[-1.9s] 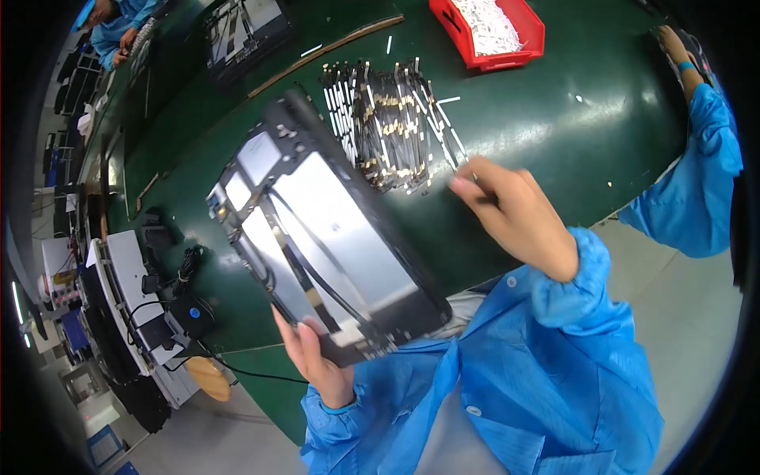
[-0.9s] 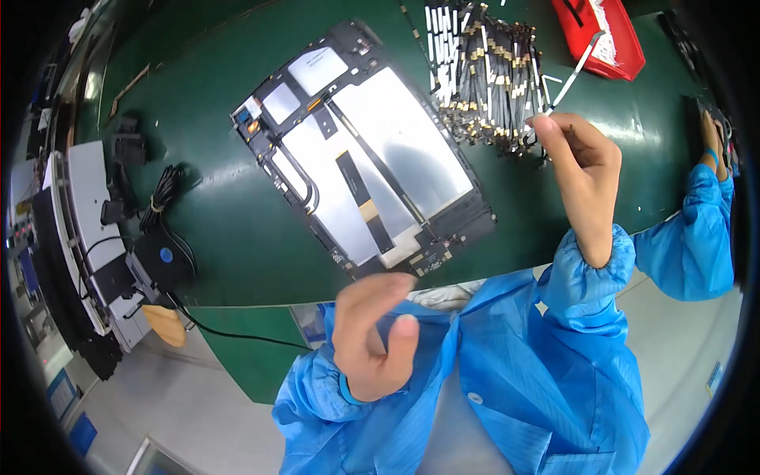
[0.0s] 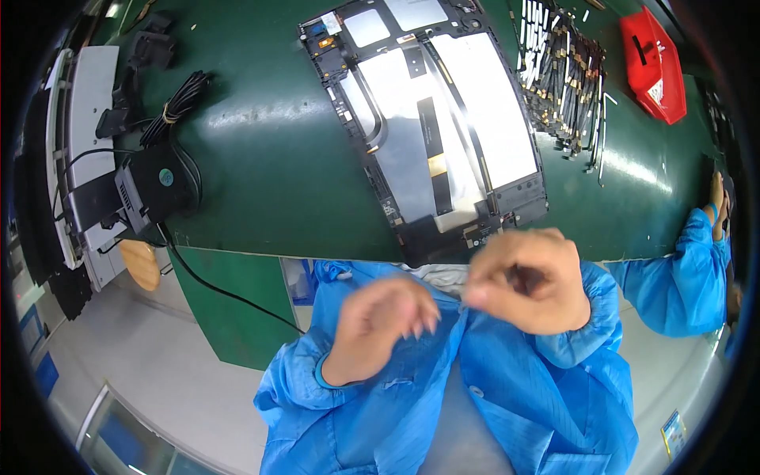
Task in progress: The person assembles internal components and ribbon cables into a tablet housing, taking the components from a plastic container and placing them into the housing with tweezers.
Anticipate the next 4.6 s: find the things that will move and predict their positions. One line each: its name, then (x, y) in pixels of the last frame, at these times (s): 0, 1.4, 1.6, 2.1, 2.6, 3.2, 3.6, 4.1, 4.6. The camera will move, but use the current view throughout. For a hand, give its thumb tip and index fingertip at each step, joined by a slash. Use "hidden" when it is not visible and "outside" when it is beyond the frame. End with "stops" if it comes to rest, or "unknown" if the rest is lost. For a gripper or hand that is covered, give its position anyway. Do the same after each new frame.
thin black ribbon cable: hidden (420, 123) (414, 116) (403, 120) (398, 183) (396, 253) (400, 233) (389, 287) (383, 160)
black tweezers: hidden (422, 201) (420, 203) (415, 207) (418, 206) (419, 234) (457, 244) hidden hidden
left hand: (420, 313)/(440, 319) (386, 271)/(376, 235) (358, 241)/(319, 189) (386, 225)/(366, 192) (388, 219)/(380, 207) (397, 273)/(381, 243) (389, 256)/(384, 239) (385, 225)/(374, 194) (385, 164)/(371, 148)
right hand: (464, 296)/(469, 281) (428, 213)/(428, 197) (422, 214)/(430, 203) (425, 214)/(424, 200) (425, 215)/(419, 199) (406, 233)/(404, 217) (419, 248)/(404, 223) (680, 125)/(681, 106) (531, 203)/(525, 173)

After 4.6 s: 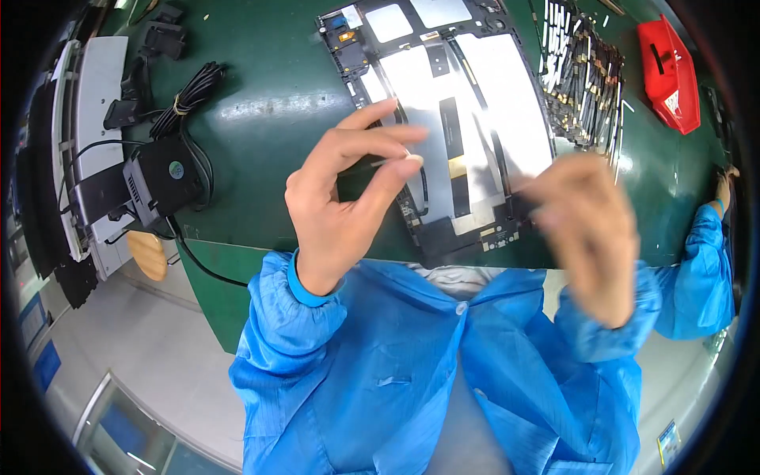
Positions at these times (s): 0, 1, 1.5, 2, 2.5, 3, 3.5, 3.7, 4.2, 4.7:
black tablet housing with silver panel: (442, 125) (442, 125) (442, 125) (442, 125) (442, 125) (442, 125) (442, 125) (442, 125) (442, 125) (439, 108)
thin black ribbon cable: (410, 159) (434, 141) (443, 127) (446, 131) (444, 134) (436, 117) (432, 122) (434, 121) (421, 132) (404, 99)
black tweezers: hidden (484, 211) hidden hidden hidden hidden hidden hidden hidden (554, 224)
left hand: (411, 163)/(399, 145) (420, 142)/(413, 129) (426, 130)/(419, 120) unknown
right hand: (555, 211)/(552, 181) (468, 237)/(452, 207) (470, 242)/(455, 210) (472, 239)/(458, 208) (465, 234)/(452, 213) (465, 244)/(453, 222) (431, 263)/(436, 173) (433, 279)/(434, 191) (475, 261)/(505, 166) (527, 219)/(544, 172)

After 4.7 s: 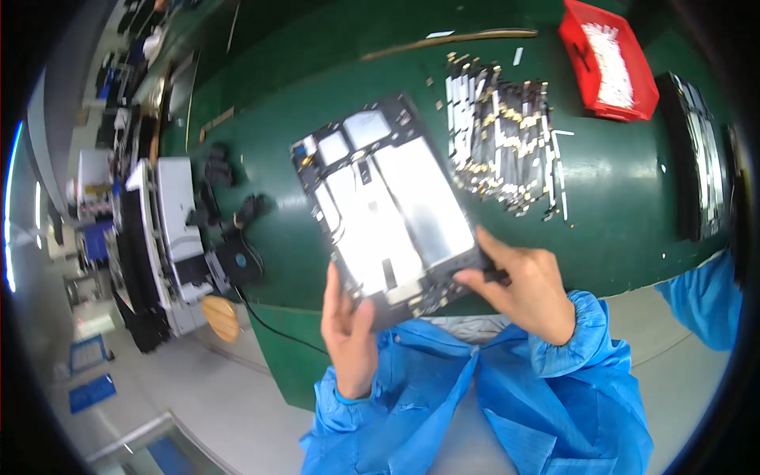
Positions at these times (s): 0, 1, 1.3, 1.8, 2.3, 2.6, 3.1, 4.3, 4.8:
black tablet housing with silver panel: (386, 211) outside outside outside outside outside outside hidden hidden
black tablet housing with silver panel: (701, 154) (701, 154) (701, 154) (683, 158) (690, 186) (661, 223) (366, 209) (390, 223) (389, 226)
thin black ribbon cable: hidden hidden hidden hidden hidden hidden hidden (501, 276) (417, 257)
black tweezers: (496, 275) (622, 274) (667, 265) (709, 254) (674, 305) (682, 325) (539, 219) (460, 312) (406, 300)
left hand: (367, 302)/(334, 263) (319, 28)/(306, 16) (528, 159)/(520, 123) (684, 201)/(655, 183) (683, 220)/(662, 195) (618, 322)/(592, 229) (334, 323)/(328, 279) (380, 360)/(377, 311) (317, 349)/(376, 304)
right hand: (464, 278)/(482, 234) (627, 244)/(632, 234) (726, 248)/(725, 232) (716, 232)/(706, 216) (695, 295)/(689, 266) (697, 310)/(690, 287) (528, 212)/(533, 208) (435, 308)/(436, 300) (395, 303)/(397, 296)

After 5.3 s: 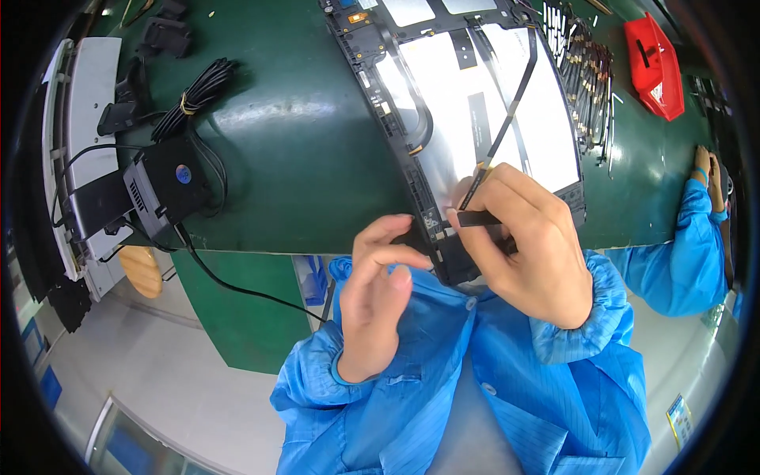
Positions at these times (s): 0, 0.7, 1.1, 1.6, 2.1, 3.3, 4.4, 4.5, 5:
thin black ribbon cable: (508, 119) (509, 123) (473, 121) (445, 122) (425, 269) (443, 288) (421, 183) (421, 183) (425, 175)
black tweezers: (477, 218) (475, 226) (468, 221) (459, 222) (466, 244) (532, 287) (508, 227) stops
left hand: (402, 275)/(426, 254) (405, 230)/(399, 219) (415, 236)/(405, 223) (425, 231)/(407, 218) (416, 241)/(403, 223) (427, 264)/(433, 241) (432, 187)/(423, 166) (431, 184)/(421, 163) (441, 170)/(431, 154)
right hand: (467, 219)/(479, 212) (476, 232)/(474, 216) (473, 229)/(467, 212) (467, 228)/(465, 210) (445, 257)/(453, 232) (490, 276)/(478, 258) (483, 250)/(473, 220) stops

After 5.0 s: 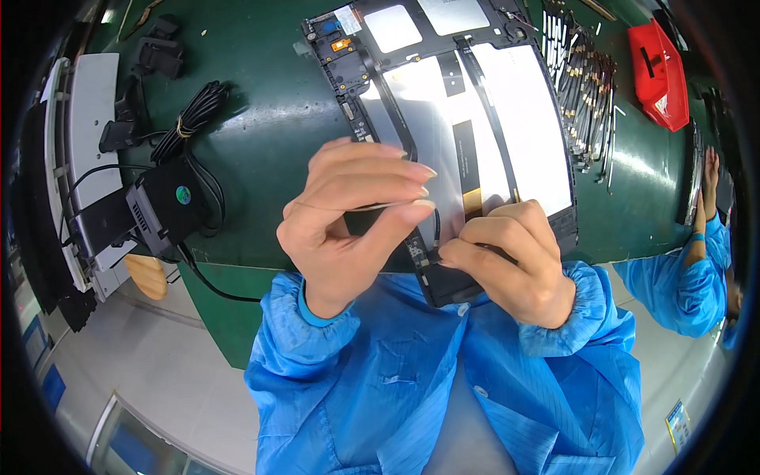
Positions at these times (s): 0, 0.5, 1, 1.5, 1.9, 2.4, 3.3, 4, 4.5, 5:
black tablet housing with silver panel: (451, 145) (451, 145) (451, 145) (451, 145) (451, 145) (451, 145) (455, 134) outside hidden hidden
thin black ribbon cable: (412, 202) (446, 153) (449, 163) (447, 171) (441, 152) (434, 151) (438, 152) hidden hidden hidden
black tweezers: (496, 252) (497, 255) (504, 252) (511, 249) (510, 249) (520, 267) (576, 213) hidden hidden (596, 146)
left hand: (426, 199)/(415, 186) (428, 159)/(424, 157) (423, 165)/(420, 158) (427, 168)/(428, 159) (444, 185)/(428, 118) (447, 181)/(420, 108) (427, 252)/(376, 182) (317, 236)/(298, 181) (320, 222)/(332, 185) (344, 204)/(336, 177)
right hand: (471, 273)/(456, 247) (466, 268)/(456, 247) (461, 272)/(455, 251) (463, 276)/(454, 255) (463, 275)/(457, 255) (463, 311)/(466, 250) (542, 204)/(569, 152) unknown

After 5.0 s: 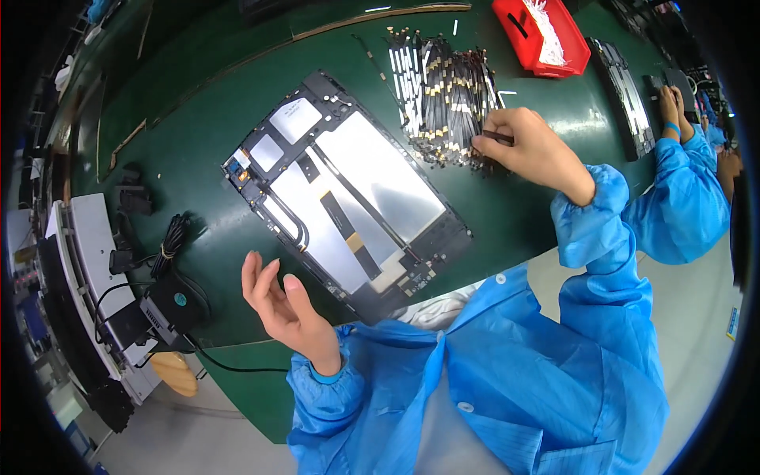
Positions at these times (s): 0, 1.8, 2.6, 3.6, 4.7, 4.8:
thin black ribbon cable: hidden (352, 200) (334, 230) (358, 298) (329, 253) (331, 252)
black tweezers: (499, 138) (376, 274) (366, 273) (402, 287) hidden hidden
left hand: (286, 280)/(274, 262) (336, 290)/(330, 278) (351, 288)/(336, 276) (364, 318)/(356, 300) (334, 254)/(319, 249) (336, 257)/(321, 250)
right hand: (481, 139)/(499, 137) (379, 278)/(373, 266) (375, 273)/(364, 266) (387, 296)/(355, 284) (388, 280)/(376, 267) (386, 281)/(370, 267)

